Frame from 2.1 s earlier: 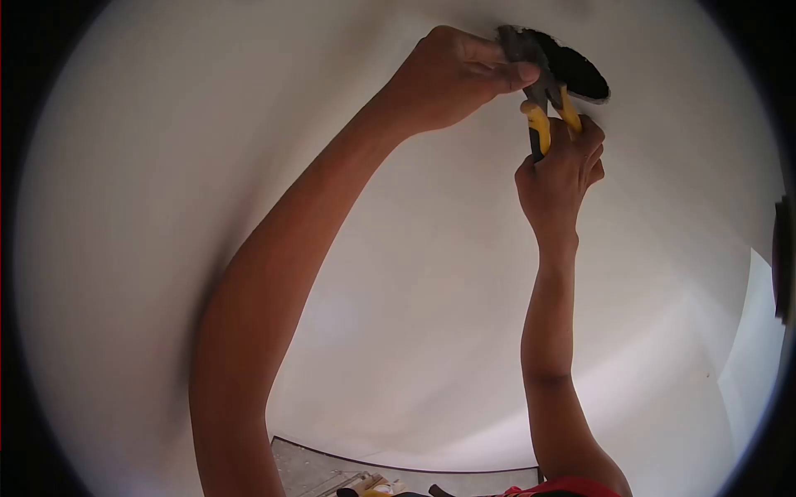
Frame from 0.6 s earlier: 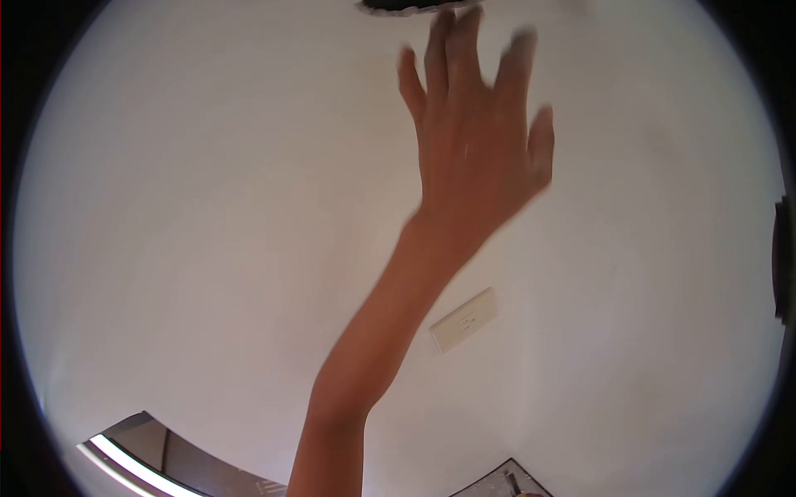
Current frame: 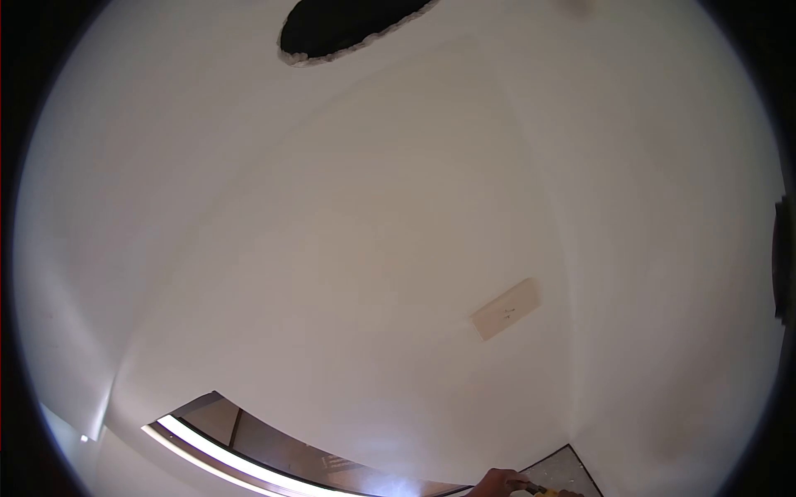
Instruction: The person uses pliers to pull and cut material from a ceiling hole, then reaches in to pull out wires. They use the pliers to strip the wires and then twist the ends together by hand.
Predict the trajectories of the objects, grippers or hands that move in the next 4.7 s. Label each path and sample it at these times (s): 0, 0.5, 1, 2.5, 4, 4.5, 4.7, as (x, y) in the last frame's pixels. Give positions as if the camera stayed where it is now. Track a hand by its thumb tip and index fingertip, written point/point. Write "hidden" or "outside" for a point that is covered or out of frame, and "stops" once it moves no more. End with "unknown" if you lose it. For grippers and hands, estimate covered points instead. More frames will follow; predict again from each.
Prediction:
yellow-handled pliers: (542, 491) (514, 465) (370, 338) (358, 263) (386, 242) stops
left hand: (524, 487)/(528, 483) (500, 470)/(500, 455) (308, 439)/(274, 394) (354, 396)/(258, 332) (394, 401)/(285, 291) (408, 408)/(278, 283) (402, 405)/(286, 293)
right hand: outside (517, 489)/(516, 463) (395, 351)/(321, 363) (410, 211)/(349, 196) (433, 187)/(351, 176) (437, 174)/(340, 190) (446, 188)/(345, 205)

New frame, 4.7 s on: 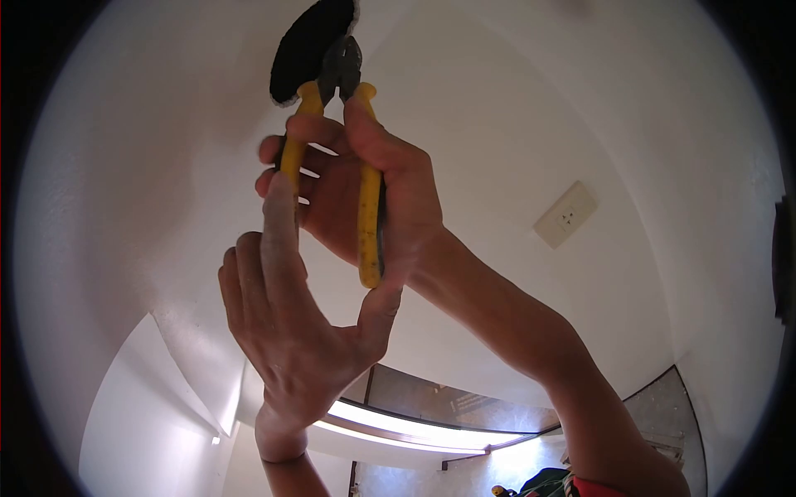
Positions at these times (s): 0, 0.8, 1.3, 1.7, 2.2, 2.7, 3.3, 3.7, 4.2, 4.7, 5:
yellow-handled pliers: (333, 139) (316, 145) (312, 143) (311, 156) (307, 148) (298, 147) (301, 152) (297, 153) (297, 158) (295, 150) (317, 144)
left hand: (401, 263)/(281, 181) (385, 273)/(262, 181) (375, 274)/(257, 181) (384, 293)/(258, 193) (379, 283)/(247, 176) (347, 273)/(245, 182) (367, 275)/(252, 185) (363, 282)/(248, 185) (363, 277)/(252, 193) (354, 272)/(250, 188) (390, 271)/(287, 192)
right hand: (370, 95)/(297, 129) (327, 116)/(277, 123) (312, 126)/(277, 126) (312, 163)/(269, 135) (317, 144)/(257, 115) (292, 148)/(264, 133) (302, 154)/(257, 129) (299, 152)/(255, 131) (304, 162)/(255, 140) (298, 152)/(256, 135) (330, 145)/(276, 130)

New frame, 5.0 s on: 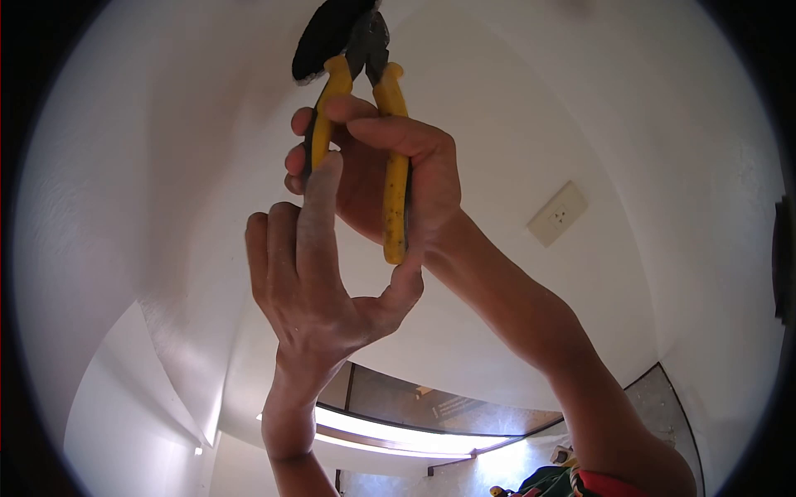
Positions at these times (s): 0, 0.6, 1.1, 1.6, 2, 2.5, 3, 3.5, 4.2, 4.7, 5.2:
yellow-handled pliers: (362, 114) (585, 320) (606, 409) (616, 411) (631, 406) (635, 418) (638, 429) (650, 440) (583, 226) (391, 59) (373, 66)
left hand: (415, 245)/(325, 159) (352, 8)/(402, 19) (373, 29)/(396, 35) (420, 68)/(425, 72) (374, 419)/(352, 398) unknown
right hand: (372, 119)/(332, 92) (583, 365)/(562, 352) (597, 435)/(590, 427) (606, 431)/(604, 428) (631, 424)/(633, 419) unknown

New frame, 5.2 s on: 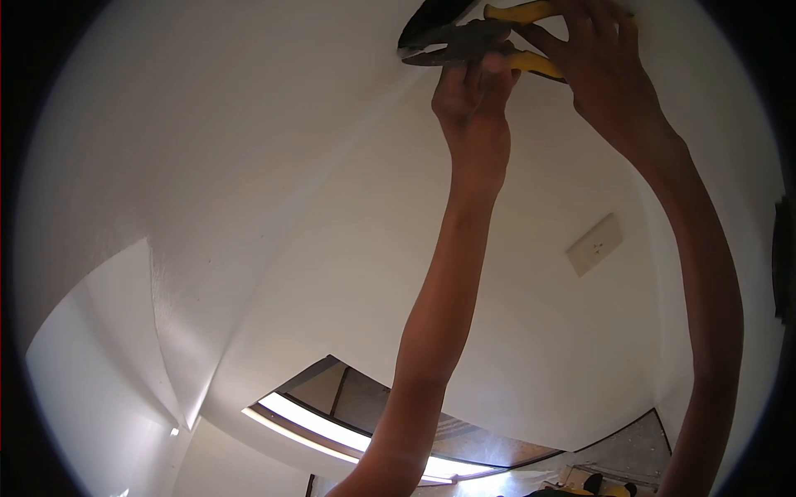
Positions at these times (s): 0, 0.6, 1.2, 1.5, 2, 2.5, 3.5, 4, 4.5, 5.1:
yellow-handled pliers: (507, 41) (505, 46) (500, 47) (510, 72) (588, 161) (523, 60) (526, 51) (515, 42) (516, 41) (525, 52)
left hand: (502, 55)/(497, 33) (502, 69)/(492, 46) (496, 75)/(493, 50) (489, 89)/(490, 67) (415, 75)/(435, 92) (502, 92)/(510, 70) (491, 63)/(511, 70) (489, 68)/(501, 64) (495, 67)/(505, 66) (497, 70)/(505, 67)
right hand: (563, 60)/(539, 35) (566, 68)/(536, 42) (566, 61)/(537, 36) (581, 103)/(556, 74) (626, 206)/(613, 174) (579, 62)/(578, 44) (579, 55)/(569, 32) (572, 49)/(565, 27) (577, 51)/(571, 28) (577, 65)/(580, 51)

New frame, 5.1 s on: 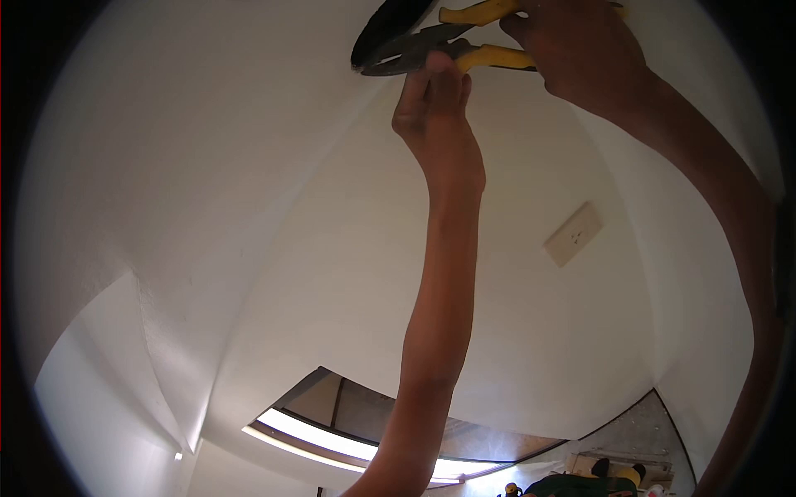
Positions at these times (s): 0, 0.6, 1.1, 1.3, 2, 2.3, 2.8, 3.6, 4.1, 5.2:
left hand: (442, 58)/(453, 55) (438, 56)/(452, 48) (443, 52)/(464, 57) (441, 49)/(461, 51) (443, 51)/(464, 62) (443, 52)/(460, 47) (434, 52)/(458, 42) (433, 57)/(447, 40) (439, 61)/(454, 43) (429, 61)/(448, 40)
right hand: (530, 44)/(532, 30) (524, 28)/(522, 11) (540, 36)/(536, 16) (540, 29)/(531, 7) (539, 29)/(537, 13) (542, 24)/(535, 3) (535, 21)/(532, 1) (524, 21)/(520, 3) (538, 36)/(529, 13) (569, 46)/(541, 20)

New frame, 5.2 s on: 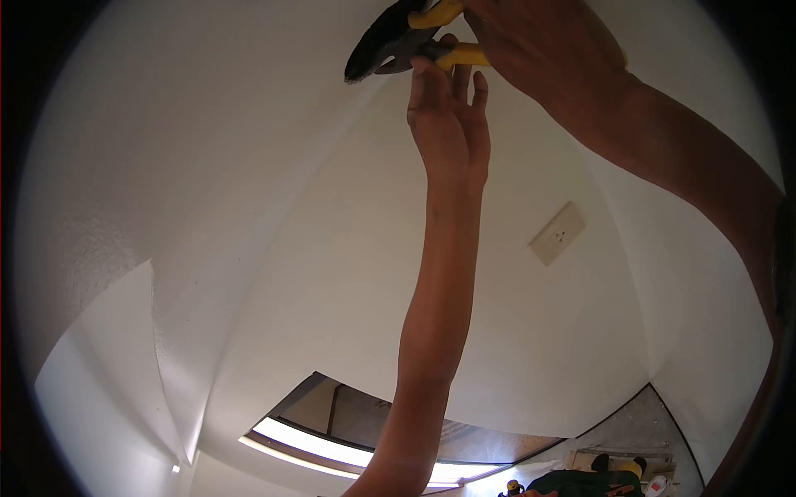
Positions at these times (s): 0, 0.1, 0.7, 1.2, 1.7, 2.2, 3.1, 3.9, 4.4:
yellow-handled pliers: (451, 35) (450, 34) (462, 32) (454, 31) (501, 44) (456, 39) (457, 36) (459, 37) (554, 79)
left hand: (417, 61)/(435, 41) (417, 61)/(435, 41) (426, 57)/(448, 39) (421, 57)/(441, 35) (460, 66)/(485, 49) (430, 53)/(452, 31) (424, 59)/(444, 36) (427, 61)/(448, 40) (395, 59)/(423, 72)
right hand: (556, 43)/(529, 18) (544, 41)/(526, 21) (575, 60)/(554, 28) (546, 51)/(538, 22) (571, 53)/(564, 32) (537, 36)/(527, 11) (541, 27)/(535, 9) (536, 24)/(535, 10) (621, 149)/(599, 98)

